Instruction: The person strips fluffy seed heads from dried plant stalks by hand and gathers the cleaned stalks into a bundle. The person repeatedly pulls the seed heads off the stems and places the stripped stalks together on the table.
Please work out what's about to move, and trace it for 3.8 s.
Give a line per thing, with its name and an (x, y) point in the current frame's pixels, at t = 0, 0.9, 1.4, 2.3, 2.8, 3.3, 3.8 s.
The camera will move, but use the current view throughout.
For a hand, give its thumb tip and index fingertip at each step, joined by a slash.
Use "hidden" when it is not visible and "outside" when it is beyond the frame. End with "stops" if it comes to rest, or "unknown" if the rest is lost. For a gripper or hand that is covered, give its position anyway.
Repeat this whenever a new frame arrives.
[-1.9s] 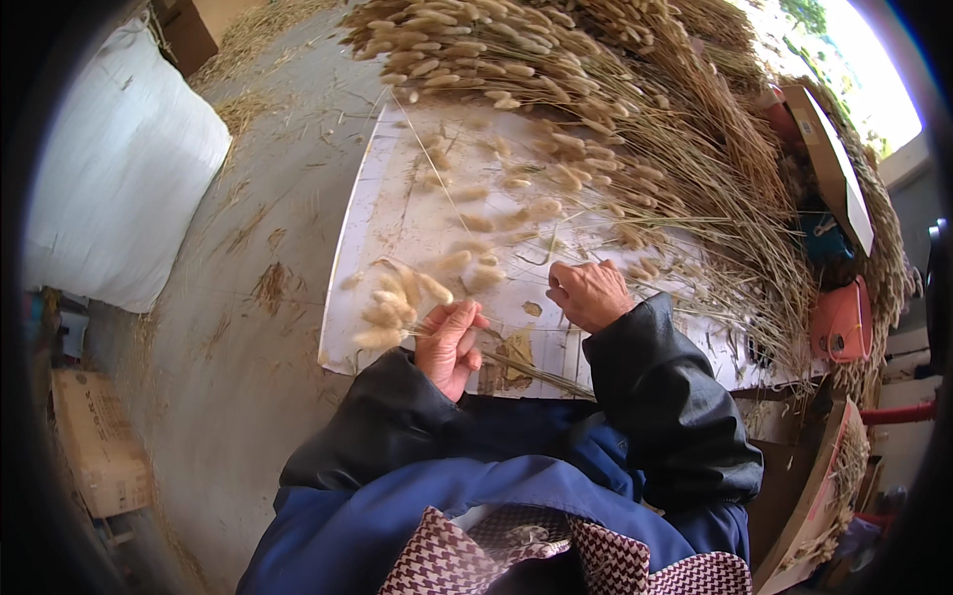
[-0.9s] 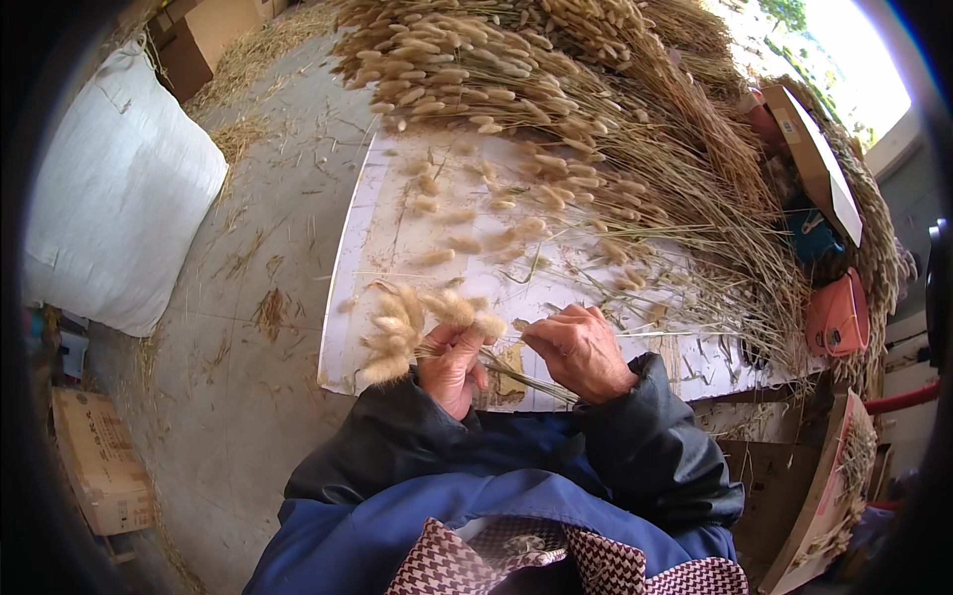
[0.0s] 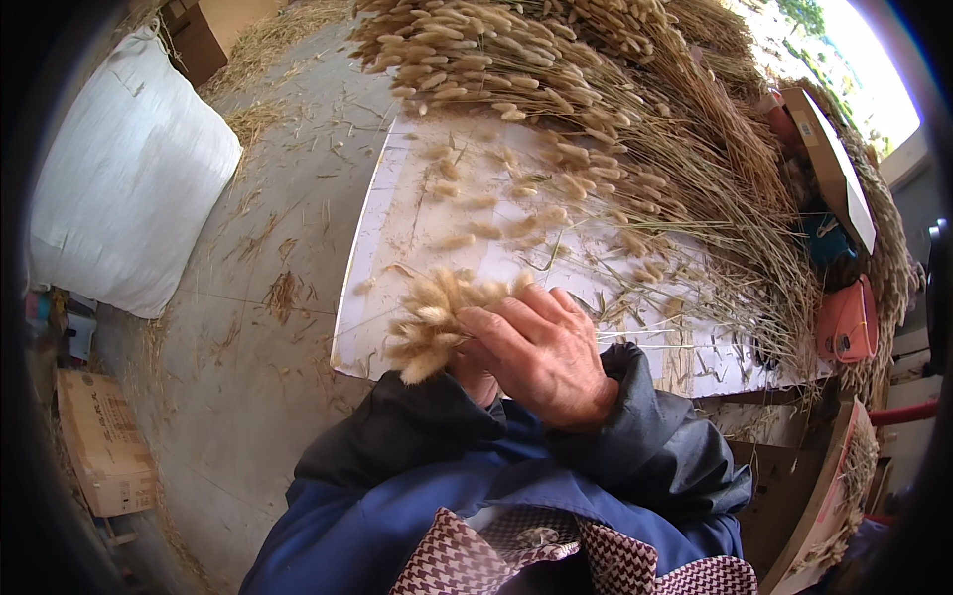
bunch of dried bunny tail grass: (444, 327) (444, 322) (436, 325) (436, 311) stops
left hand: (498, 323)/(514, 319) (504, 321)/(506, 323) (484, 323)/(488, 326) (483, 315)/(485, 316) (487, 312)/(491, 314) (488, 307)/(492, 311) (493, 314)/(491, 314)
right hand: (484, 353)/(470, 316) (567, 354)/(567, 341) (611, 283)/(611, 277) (601, 276)/(607, 276) (621, 254)/(618, 255) (603, 317)/(604, 318) (638, 313)/(635, 314)

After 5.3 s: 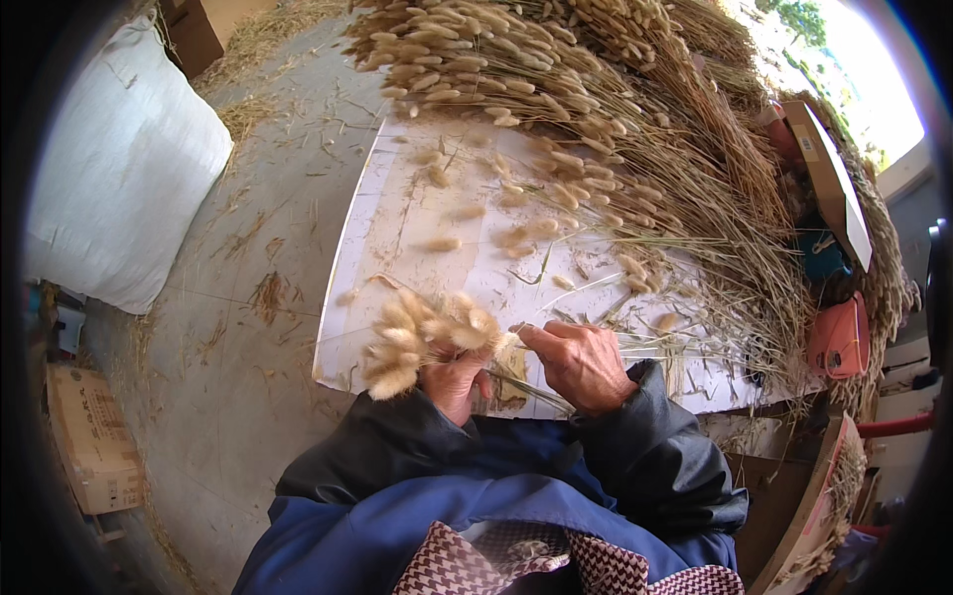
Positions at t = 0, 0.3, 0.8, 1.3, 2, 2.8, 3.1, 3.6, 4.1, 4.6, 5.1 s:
bunch of dried bunny tail grass: (426, 342) (437, 345) (432, 370) (410, 362) (367, 354) (313, 354) (311, 355) (282, 362) (217, 384) (203, 370) (202, 397)
left hand: (489, 343)/(489, 330) (493, 343)/(492, 329) (503, 369)/(499, 357) (461, 353)/(467, 356) (402, 340)/(408, 341) (349, 338)/(360, 345) (343, 334)/(354, 342) (312, 339)/(320, 349) (232, 357)/(239, 364) (216, 344)/(224, 346) (137, 334)/(136, 340)
right hand: (549, 353)/(522, 334) (543, 352)/(524, 299) (505, 355)/(497, 339) (482, 377)/(489, 330) (679, 295)/(691, 289) (478, 363)/(484, 357) (640, 350)/(643, 345) (724, 329)/(722, 323) (743, 319)/(745, 305) (679, 331)/(689, 298) (508, 486)/(528, 437)

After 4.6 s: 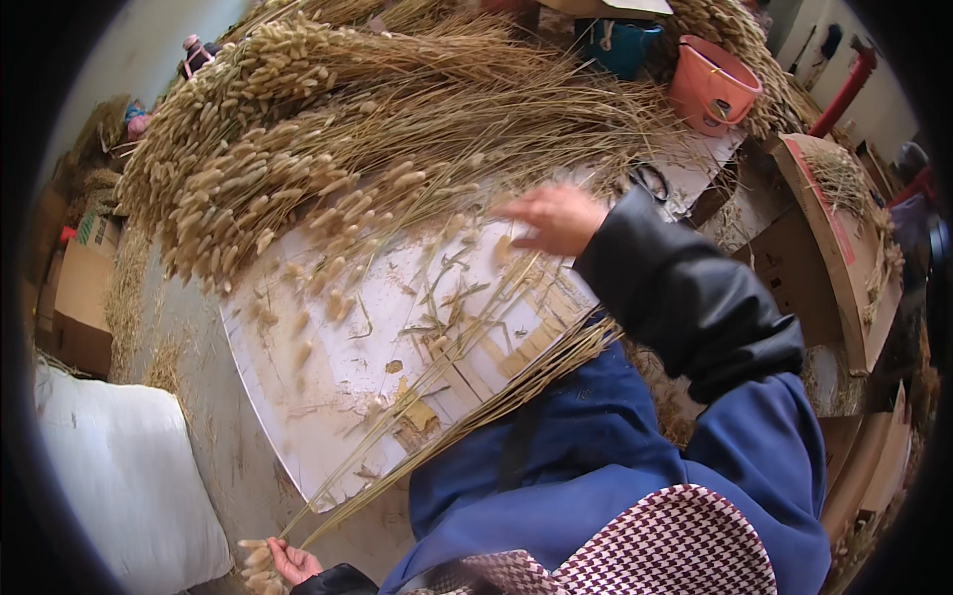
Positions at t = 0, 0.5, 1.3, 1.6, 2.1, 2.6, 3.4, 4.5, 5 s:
bunch of dried bunny tail grass: (268, 562) (255, 574) (427, 345) (485, 357) (430, 322) (464, 330) (502, 366) (475, 393) (477, 417)
left hand: (260, 539)/(266, 537) (211, 572)/(213, 576) (476, 345)/(480, 348) (553, 353)/(556, 359) (500, 318)/(499, 292) (481, 325)/(513, 311) (484, 344)/(522, 348) (492, 362)/(543, 368) (487, 393)/(510, 385)
right hand: (520, 245)/(507, 211) (492, 487)/(479, 437) (761, 428)/(774, 379) (597, 380)/(589, 345) (606, 330)/(602, 330) (570, 353)/(561, 348) (554, 366)/(540, 361) (483, 355)/(465, 355) (512, 396)/(467, 347)

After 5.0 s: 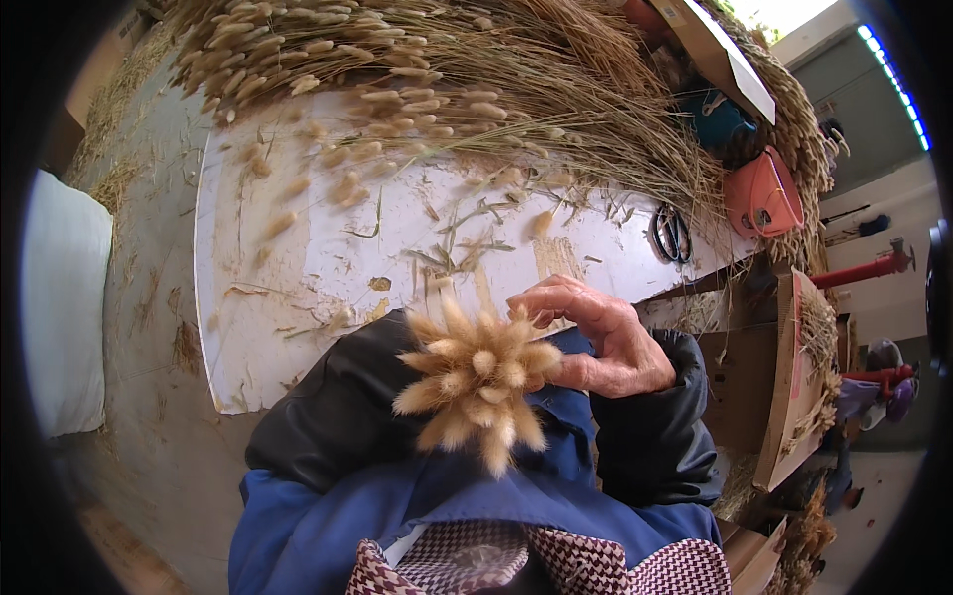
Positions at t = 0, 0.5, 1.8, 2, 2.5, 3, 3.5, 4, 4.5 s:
bunch of dried bunny tail grass: (479, 381) (484, 396) (456, 324) (455, 323) (476, 312) (509, 339) (537, 375) (378, 286) (316, 296)
left hand: (490, 358)/(507, 358) (508, 396)/(526, 401) (475, 298)/(479, 322) (475, 292)/(482, 318) (502, 296)/(511, 291) (532, 348)/(549, 336) (559, 371)/(566, 370) (411, 271)/(433, 335) (345, 271)/(368, 330)
right hand: (550, 376)/(521, 306) (535, 426)/(500, 340) (515, 304)/(493, 290) (515, 305)/(489, 292) (479, 390)/(495, 300) (550, 340)/(553, 327) (568, 377)/(543, 369) (489, 284)/(483, 262) (406, 170)/(409, 167)

